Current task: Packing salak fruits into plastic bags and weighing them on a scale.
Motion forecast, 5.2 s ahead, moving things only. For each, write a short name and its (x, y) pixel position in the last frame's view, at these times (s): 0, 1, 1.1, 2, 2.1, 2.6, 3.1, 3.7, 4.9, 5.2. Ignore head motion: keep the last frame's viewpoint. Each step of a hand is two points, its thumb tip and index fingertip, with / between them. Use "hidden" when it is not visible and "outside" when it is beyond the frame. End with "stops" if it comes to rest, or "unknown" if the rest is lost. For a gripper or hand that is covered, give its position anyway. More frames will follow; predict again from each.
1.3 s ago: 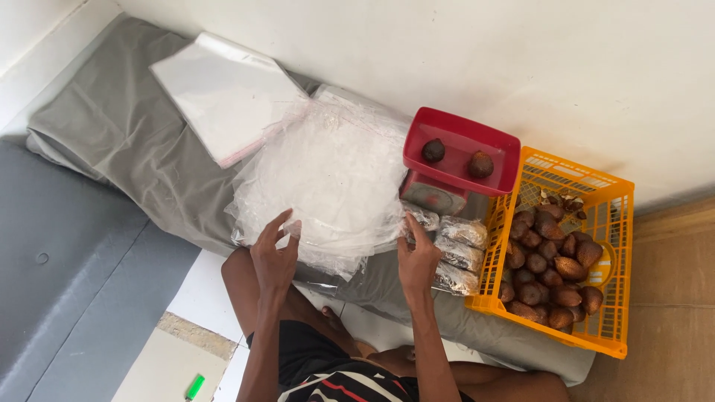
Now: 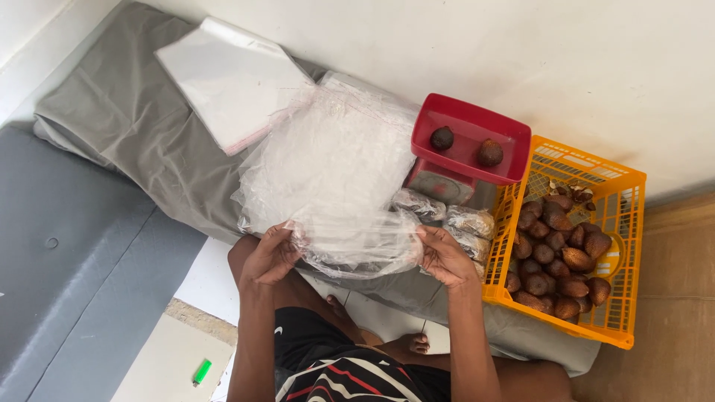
clear plastic bag: (357, 243) (344, 223) (342, 220) (345, 231) (343, 229) (354, 222) (345, 223) (346, 230) (359, 215) (364, 211)
left hand: (289, 231)/(298, 228) (275, 215)/(273, 220) (277, 215)/(284, 217) (298, 241)/(289, 220) (302, 237)/(286, 220) (302, 217)/(291, 208) (289, 221)/(293, 197) (303, 230)/(287, 201) (291, 211)/(286, 209) (306, 218)/(301, 203)
right hand: (419, 233)/(409, 230) (412, 221)/(403, 219) (407, 216)/(401, 209) (414, 231)/(408, 218) (395, 251)/(408, 219) (411, 226)/(421, 217) (395, 231)/(402, 208) (396, 236)/(402, 207) (423, 225)/(427, 211) (423, 226)/(429, 211)

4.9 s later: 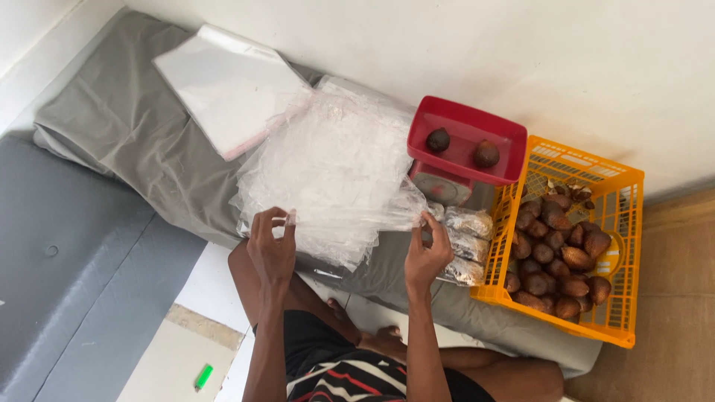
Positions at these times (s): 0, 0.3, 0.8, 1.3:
clear plastic bag: (357, 217) (363, 213) (355, 219) (362, 246)
left hand: (290, 214)/(285, 212) (304, 221)/(300, 206) (298, 221)/(305, 215) (295, 224)/(303, 232)
right hand: (422, 226)/(425, 212) (422, 227)/(428, 212) (410, 221)/(406, 215) (427, 242)/(418, 237)

